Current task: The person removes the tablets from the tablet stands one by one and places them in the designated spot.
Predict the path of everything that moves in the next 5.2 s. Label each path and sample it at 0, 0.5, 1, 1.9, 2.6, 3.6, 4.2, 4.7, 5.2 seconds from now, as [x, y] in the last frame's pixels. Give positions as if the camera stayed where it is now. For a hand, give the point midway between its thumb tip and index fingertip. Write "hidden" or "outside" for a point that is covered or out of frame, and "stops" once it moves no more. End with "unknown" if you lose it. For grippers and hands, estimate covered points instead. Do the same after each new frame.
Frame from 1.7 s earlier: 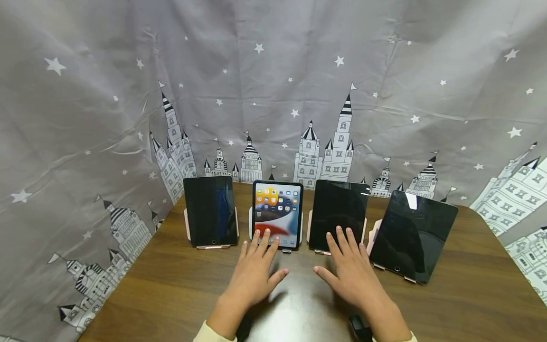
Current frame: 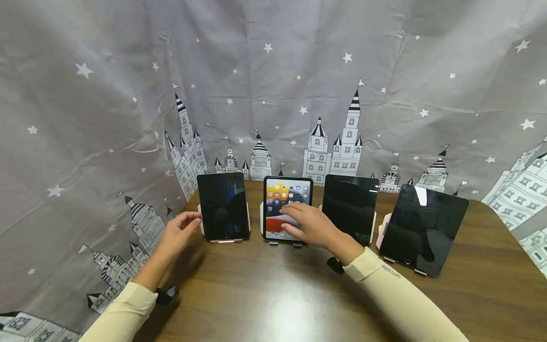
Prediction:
black tablet with screen off: [223, 206] [223, 206] [223, 206] [223, 205] [223, 206] [217, 210] [212, 232] [216, 245] [217, 264]
left hand: [200, 219] [194, 205] [195, 196] [199, 186] [197, 187] [191, 190] [187, 204] [192, 216] [197, 232]
right hand: [281, 220] [256, 210] [245, 195] [243, 183] [243, 182] [242, 191] [238, 208] [244, 219] [246, 234]

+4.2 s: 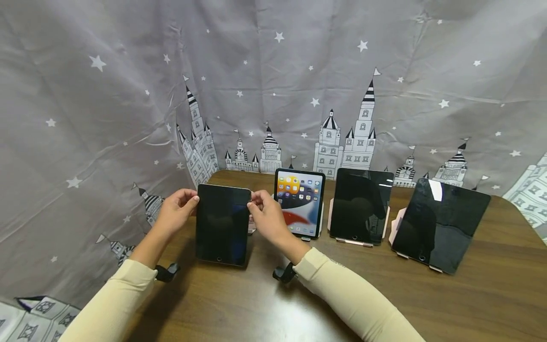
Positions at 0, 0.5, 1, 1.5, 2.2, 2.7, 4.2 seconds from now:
black tablet with screen off: [223, 225] [227, 239] [228, 257] [230, 266] [230, 275] [231, 277] [232, 281]
left hand: [198, 197] [204, 209] [208, 225] [212, 235] [215, 244] [215, 248] [216, 251]
right hand: [249, 202] [254, 213] [256, 228] [259, 237] [261, 246] [261, 250] [263, 252]

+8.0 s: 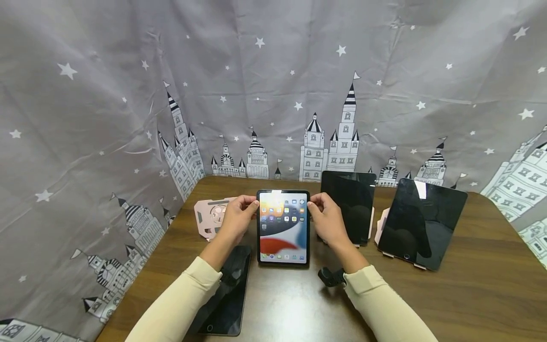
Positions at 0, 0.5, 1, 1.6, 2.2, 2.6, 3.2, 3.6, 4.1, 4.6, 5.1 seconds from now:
tablet with lit home screen: [283, 227] [276, 243] [273, 258] [273, 272] [272, 280] [272, 287] [271, 291] stops
left hand: [259, 203] [251, 215] [248, 228] [248, 239] [249, 248] [248, 255] [249, 260] stops
right hand: [310, 203] [303, 217] [299, 229] [299, 241] [300, 251] [300, 259] [300, 264] stops

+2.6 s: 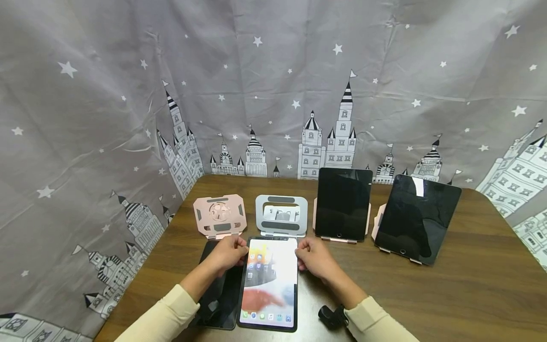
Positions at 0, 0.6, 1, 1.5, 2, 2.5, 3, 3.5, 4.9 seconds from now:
left hand: [247, 251] [248, 257] [247, 257] [247, 258] [248, 258] [250, 258] [285, 232] [309, 195] [321, 179]
right hand: [298, 255] [298, 260] [299, 261] [299, 263] [298, 262] [299, 260] [329, 235] [368, 204] [373, 184]

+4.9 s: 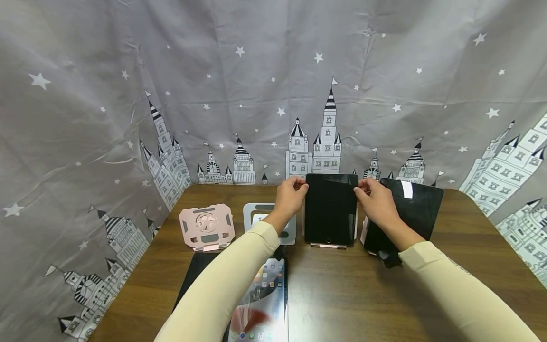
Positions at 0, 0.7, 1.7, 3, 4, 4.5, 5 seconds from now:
black tablet with screen off: [330, 210] [331, 210] [331, 217] [325, 258] [321, 289] [320, 299] [319, 299]
left hand: [308, 185] [308, 186] [307, 190] [298, 224] [294, 255] [291, 267] [288, 270]
right hand: [359, 188] [360, 189] [361, 194] [353, 229] [347, 258] [345, 272] [344, 273]

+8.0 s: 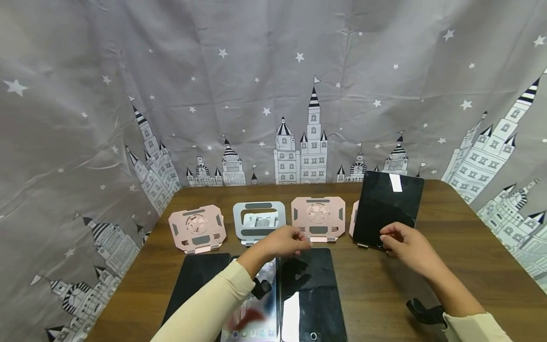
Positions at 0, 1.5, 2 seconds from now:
left hand: [310, 248] [365, 185] [366, 189]
right hand: [383, 237] [425, 194] [426, 199]

